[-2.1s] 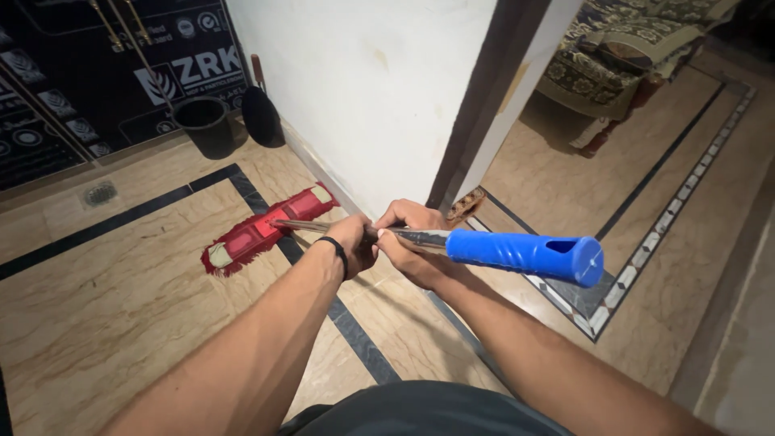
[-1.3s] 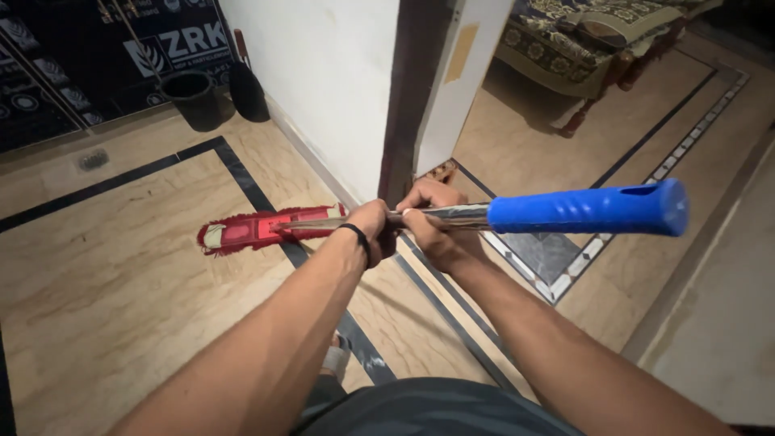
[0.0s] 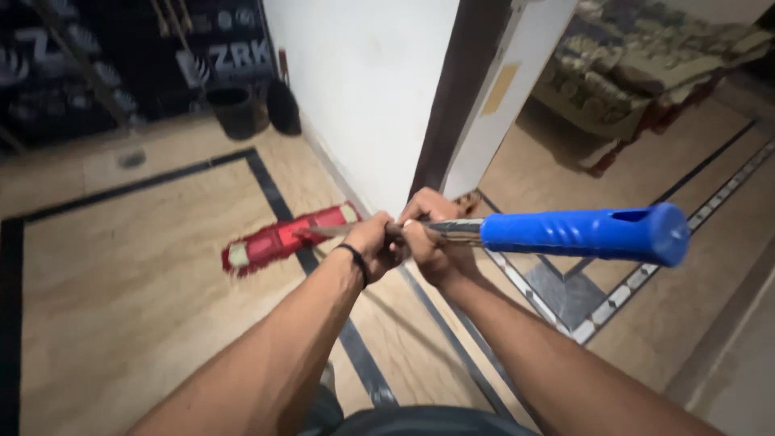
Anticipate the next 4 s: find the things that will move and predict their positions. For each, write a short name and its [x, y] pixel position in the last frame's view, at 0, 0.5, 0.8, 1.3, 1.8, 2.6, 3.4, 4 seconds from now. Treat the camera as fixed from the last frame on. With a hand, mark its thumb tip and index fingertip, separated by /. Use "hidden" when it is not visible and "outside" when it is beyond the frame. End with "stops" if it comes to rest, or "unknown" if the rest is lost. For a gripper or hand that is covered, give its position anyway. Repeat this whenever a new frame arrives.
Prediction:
red flat mop with metal pole and blue grip: [395, 230] [353, 195] [357, 201] [421, 233] [485, 350] [382, 279] [327, 211] [381, 266]
left hand: [395, 218]/[391, 227] [359, 194]/[358, 193] [366, 193]/[359, 197] [412, 216]/[415, 217] [450, 308]/[447, 309] [372, 254]/[374, 260] [328, 200]/[329, 207] [363, 241]/[365, 246]
right hand: [403, 223]/[408, 228] [352, 184]/[350, 185] [357, 189]/[356, 190] [433, 218]/[444, 233] [536, 364]/[522, 373] [394, 273]/[388, 276] [326, 198]/[326, 198] [394, 262]/[384, 265]

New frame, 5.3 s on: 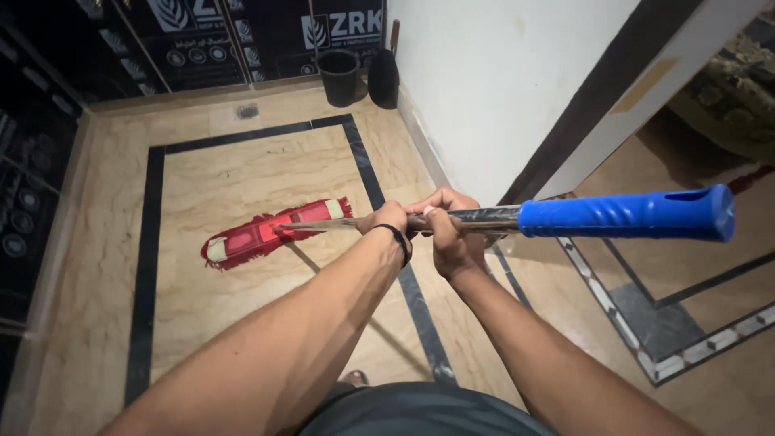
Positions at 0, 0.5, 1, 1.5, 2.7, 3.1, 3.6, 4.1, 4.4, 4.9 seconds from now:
red flat mop with metal pole and blue grip: [414, 222] [374, 244] [329, 357] outside outside outside outside outside outside outside
left hand: [389, 216]/[379, 222] [362, 226]/[359, 230] [334, 371]/[328, 318] [271, 417]/[269, 396] outside outside outside outside outside outside
right hand: [430, 209]/[418, 217] [379, 236]/[369, 241] [437, 362]/[401, 368] outside outside outside outside outside outside outside

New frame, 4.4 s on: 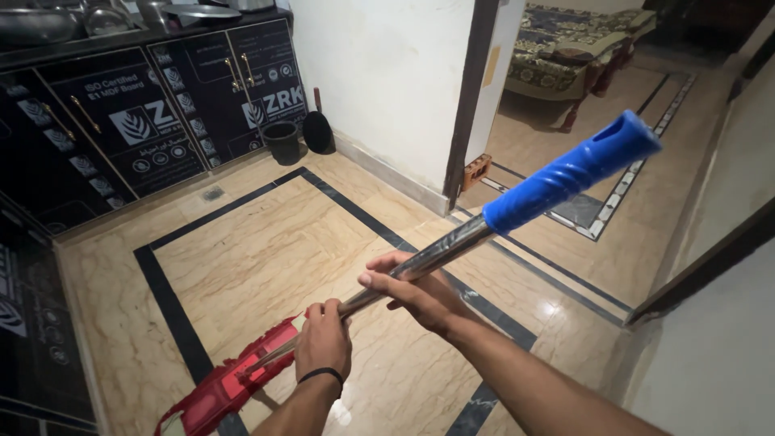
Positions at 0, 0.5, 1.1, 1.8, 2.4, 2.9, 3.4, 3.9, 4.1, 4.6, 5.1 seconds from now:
red flat mop with metal pole and blue grip: [354, 303] [352, 300] [356, 302] [356, 304] [355, 307] [356, 324] [356, 337] [365, 342] [367, 346] [358, 339] [330, 324]
left hand: [346, 320]/[338, 308] [342, 317]/[333, 304] [347, 321]/[338, 307] [348, 323]/[339, 311] [347, 323]/[339, 311] [350, 338]/[341, 328] [355, 339]/[339, 330] [357, 344]/[351, 339] [362, 348]/[353, 347] [352, 340]/[351, 334] [333, 331]/[331, 323]
right hand: [364, 278]/[368, 271] [410, 319]/[377, 296] [409, 314]/[374, 286] [391, 314]/[369, 290] [376, 325]/[363, 291] [354, 338]/[358, 315] [364, 331]/[361, 333] [379, 338]/[367, 336] [381, 349]/[369, 344] [370, 340]/[360, 333] [340, 315]/[331, 309]

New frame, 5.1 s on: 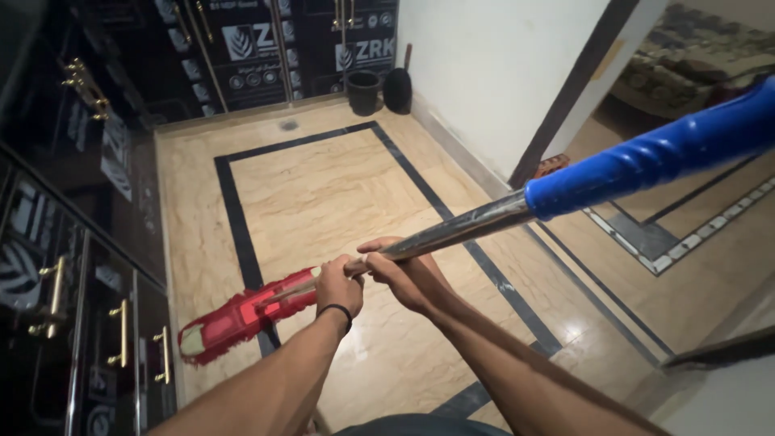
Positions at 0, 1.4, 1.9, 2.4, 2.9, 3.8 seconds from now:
red flat mop with metal pole and blue grip: [358, 266] [278, 250] [284, 259] [318, 284] [330, 287] [332, 293]
left hand: [358, 275]/[358, 267] [288, 255]/[285, 252] [292, 260]/[291, 260] [322, 281]/[321, 283] [331, 285]/[331, 289] [335, 294]/[333, 295]
right hand: [371, 257]/[363, 251] [269, 248]/[268, 237] [273, 262]/[272, 252] [317, 286]/[314, 282] [331, 287]/[328, 286] [336, 296]/[334, 292]

